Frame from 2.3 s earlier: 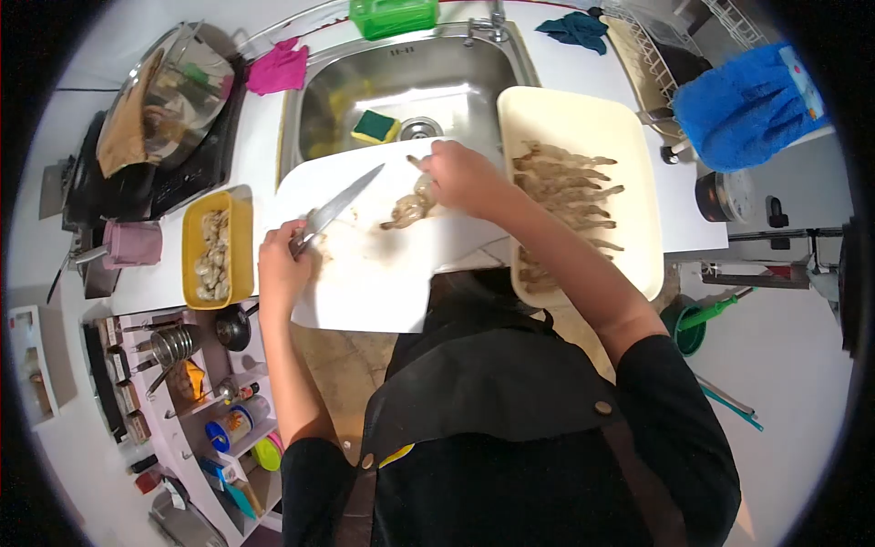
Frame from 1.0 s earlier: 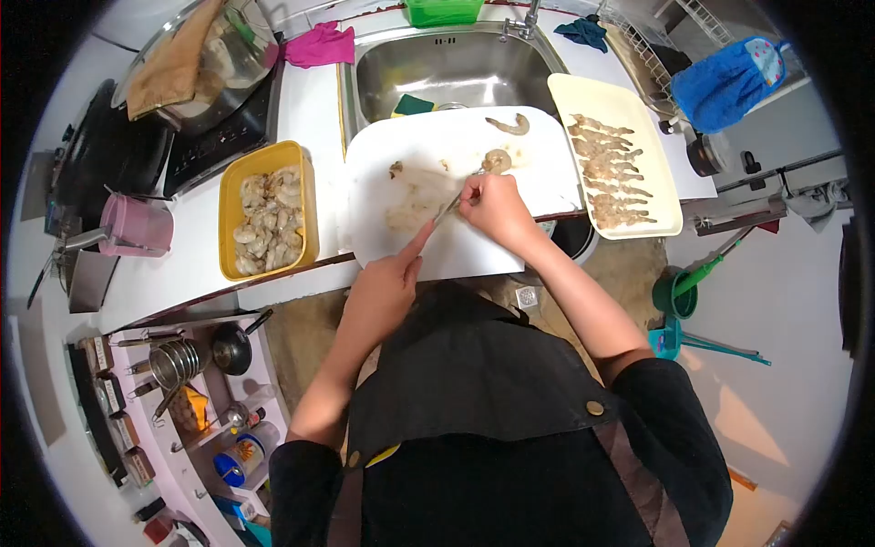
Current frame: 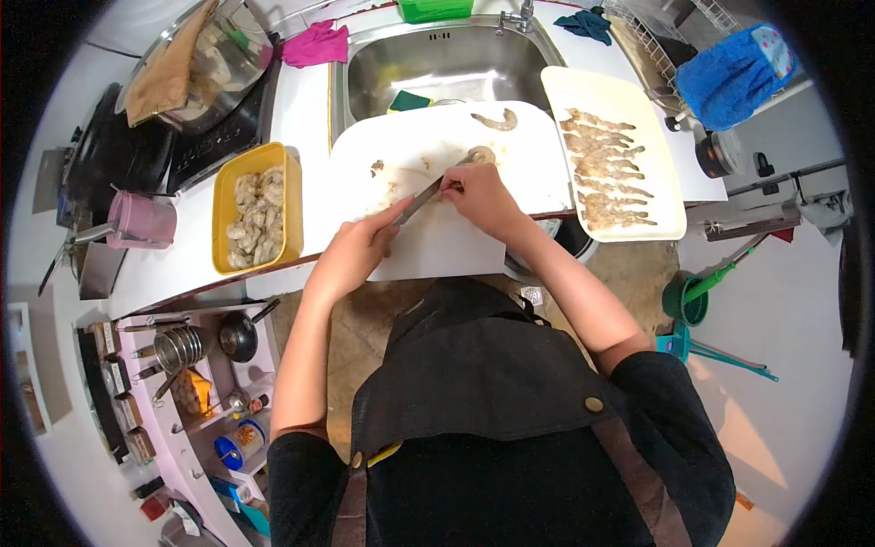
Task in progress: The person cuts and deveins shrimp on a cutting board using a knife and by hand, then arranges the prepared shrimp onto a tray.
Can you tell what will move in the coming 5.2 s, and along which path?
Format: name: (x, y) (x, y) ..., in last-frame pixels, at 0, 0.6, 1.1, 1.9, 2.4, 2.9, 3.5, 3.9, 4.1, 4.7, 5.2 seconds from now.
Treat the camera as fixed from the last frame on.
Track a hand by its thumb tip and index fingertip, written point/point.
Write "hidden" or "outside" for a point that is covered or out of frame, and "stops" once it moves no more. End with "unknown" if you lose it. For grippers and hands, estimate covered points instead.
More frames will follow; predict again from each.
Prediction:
steel kitchen knife: (414, 206) (393, 217) (379, 218) (382, 176) stops
raw peeled shrimp: (437, 196) (430, 196) (425, 193) (439, 209) (440, 204) (434, 204) (414, 208) (402, 210) (398, 210) (392, 208) (409, 209)
left hand: (394, 233)/(411, 199) (363, 256)/(379, 219) (348, 259)/(363, 226) (423, 215)/(426, 209) (433, 205)/(438, 199) (422, 209)/(426, 201) (407, 210)/(411, 204) (392, 213)/(398, 205) (389, 212)/(394, 206) (384, 211)/(388, 202) (401, 207)/(409, 201)
right hand: (448, 192)/(444, 186) (447, 192)/(446, 187) (445, 182)/(447, 180) (458, 211)/(458, 206) (449, 207)/(451, 203) (445, 206)/(444, 198) (422, 213)/(415, 208) (410, 213)/(408, 213) (407, 217)/(405, 212) (397, 215)/(390, 207) (420, 214)/(418, 206)

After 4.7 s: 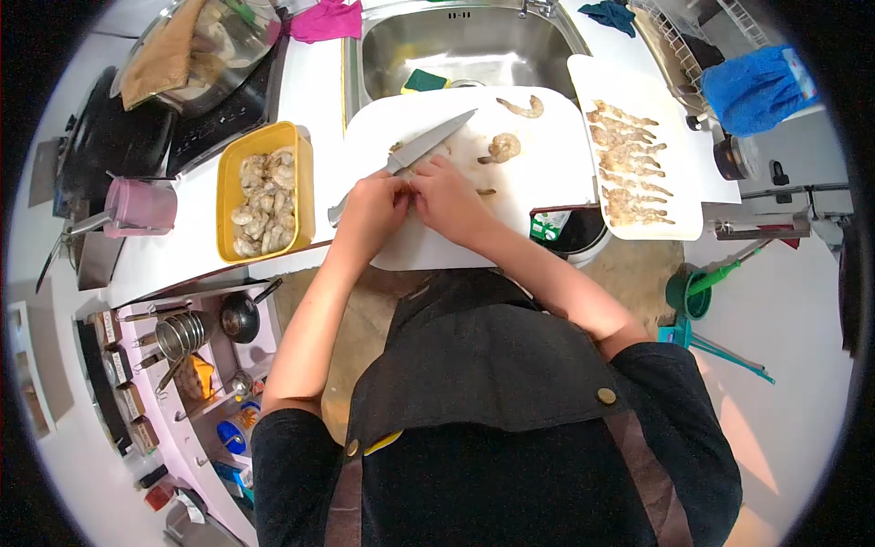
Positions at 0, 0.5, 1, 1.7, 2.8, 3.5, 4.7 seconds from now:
steel kitchen knife: (399, 160) (399, 160) (399, 160) (399, 160) (399, 160) (399, 160) (416, 144)
raw peeled shrimp: (413, 194) (432, 196) (443, 193) (444, 194) (427, 159) (617, 103) (609, 99)
left hand: (404, 198)/(408, 188) (423, 195)/(432, 188) (433, 193)/(439, 185) (410, 196)/(411, 193) (416, 149)/(439, 143) (594, 91)/(590, 91) (417, 138)/(422, 111)
right hand: (419, 202)/(411, 194) (443, 202)/(441, 194) (458, 199)/(459, 192) (484, 207)/(486, 200) (452, 154)/(449, 142) (643, 113)/(641, 109) (567, 107)/(565, 105)

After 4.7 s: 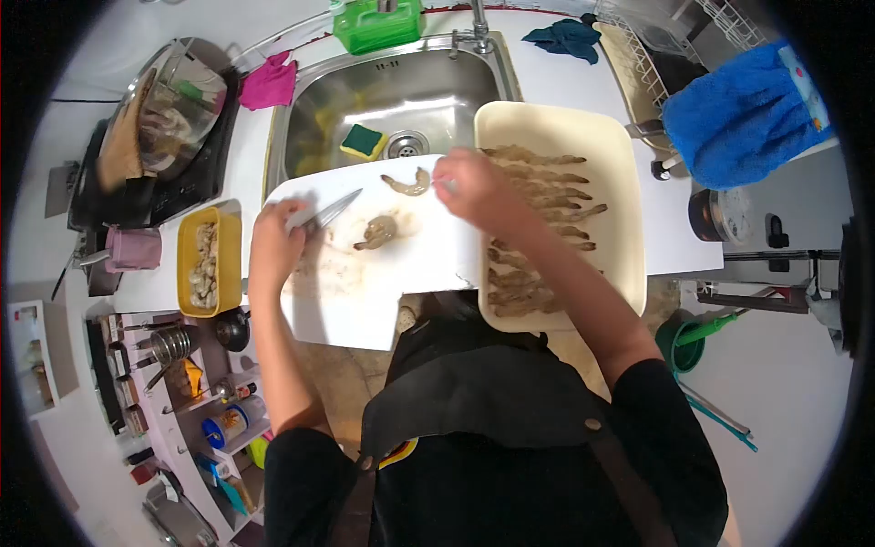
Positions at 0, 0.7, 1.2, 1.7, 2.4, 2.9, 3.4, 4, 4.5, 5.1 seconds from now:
steel kitchen knife: (312, 226) (282, 243) (295, 283) (313, 268) (313, 265) (307, 287) (315, 276) (269, 240) (275, 245) (275, 245)
raw peeled shrimp: (380, 230) (333, 232) (340, 244) (341, 248) (345, 249) (343, 249) (340, 252) (293, 256) (341, 277) (348, 270)
left hand: (293, 232)/(298, 205) (265, 280)/(263, 258) (283, 313)/(274, 275) (291, 304)/(300, 272) (291, 291)/(305, 258) (287, 316)/(298, 287) (297, 299)/(311, 270) (264, 275)/(267, 247) (325, 289)/(329, 278) (337, 275)/(344, 267)
right hand: (439, 185)/(440, 181) (333, 241)/(330, 227) (354, 248)/(354, 245) (351, 247)/(350, 241) (352, 248)/(351, 243) (354, 245)/(354, 240) (354, 248)/(353, 241) (308, 249)/(307, 241) (359, 275)/(352, 271) (355, 276)/(357, 271)

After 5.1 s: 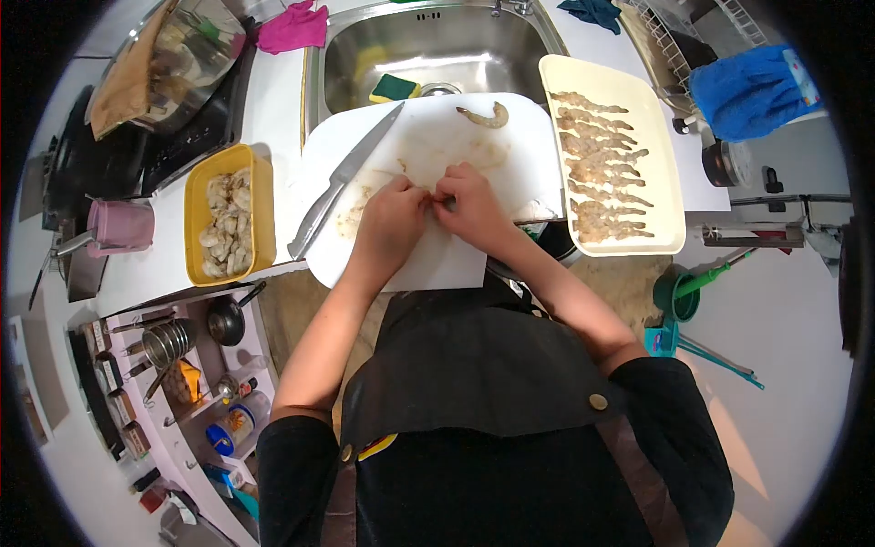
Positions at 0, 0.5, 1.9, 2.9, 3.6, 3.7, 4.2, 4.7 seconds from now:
raw peeled shrimp: (431, 201) (406, 206) (381, 201) (371, 205) (359, 210) (362, 210) (396, 203) (397, 197)
left hand: (422, 205)/(429, 196) (394, 206)/(401, 196) (372, 211)/(374, 202) (362, 210)/(363, 201) (351, 215)/(355, 211) (347, 214)/(351, 206) (386, 199)/(393, 197) (385, 202)/(392, 193)
right hand: (440, 207)/(442, 202) (422, 208)/(425, 202) (392, 214)/(392, 213) (378, 208)/(372, 202) (367, 210)/(367, 209) (370, 210)/(367, 205) (403, 210)/(401, 198) (406, 202)/(405, 194)

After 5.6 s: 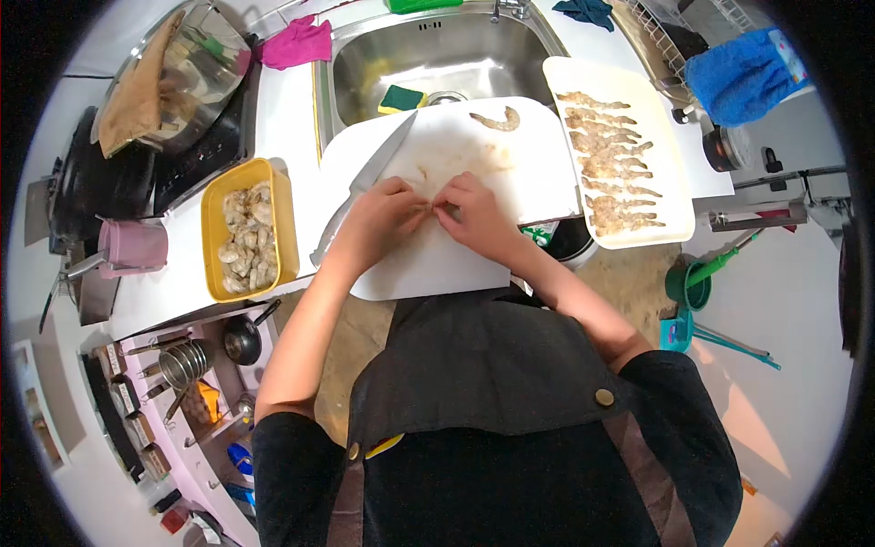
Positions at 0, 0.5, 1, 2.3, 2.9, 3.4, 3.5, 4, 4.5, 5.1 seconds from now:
steel kitchen knife: (361, 183) (361, 183) (361, 183) (361, 183) (361, 183) (361, 183) (388, 152) (360, 183) (398, 209) (391, 229)
raw peeled shrimp: (428, 208) (433, 206) (451, 205) (426, 146) (581, 89) (570, 96) (587, 92) stops
raw peeled shrimp: (502, 124) (502, 124) (502, 124) (502, 124) (502, 124) (502, 124) (502, 124) (513, 114) (435, 194) (439, 195)
left hand: (423, 216)/(425, 205) (429, 208)/(435, 200) (431, 202)/(432, 203) (392, 165)/(415, 162) (569, 76)/(567, 74) (426, 111)/(415, 101) (373, 165)/(366, 146) (340, 235)/(328, 210) (382, 243)/(387, 218) (363, 259)/(377, 228)
right hand: (440, 215)/(441, 207) (442, 214)/(441, 204) (473, 208)/(470, 202) (455, 133)/(447, 123) (626, 93)/(625, 91) (585, 84)/(583, 79) (550, 97)/(549, 98) (517, 121)/(512, 119) (451, 201)/(447, 194) (464, 195)/(452, 190)

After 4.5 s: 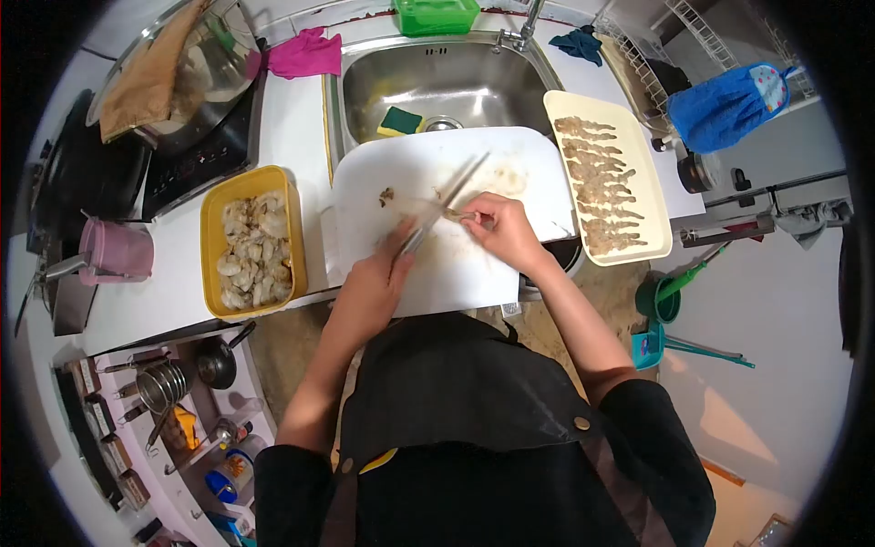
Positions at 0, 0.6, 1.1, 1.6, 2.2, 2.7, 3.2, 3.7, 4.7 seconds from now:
steel kitchen knife: (424, 227) (417, 246) (426, 244) (439, 233) (400, 199) stops
raw peeled shrimp: (451, 215) (455, 216) (457, 214) (455, 211) (444, 213) (473, 232) (477, 228) (465, 228) (444, 236)
left hand: (408, 259)/(410, 235) (388, 275)/(401, 244) (401, 270)/(410, 241) (420, 261)/(427, 233) (383, 235)/(391, 202) (459, 236)/(461, 229) (471, 233)/(470, 228) (456, 238)/(455, 226) (434, 242)/(438, 229)
right hand: (467, 221)/(463, 215) (478, 217)/(468, 212) (474, 216)/(465, 211) (474, 215)/(472, 211) (467, 216)/(461, 211) (489, 229)/(490, 223) (485, 233)/(488, 225) (478, 236)/(474, 223) (455, 235)/(458, 233)

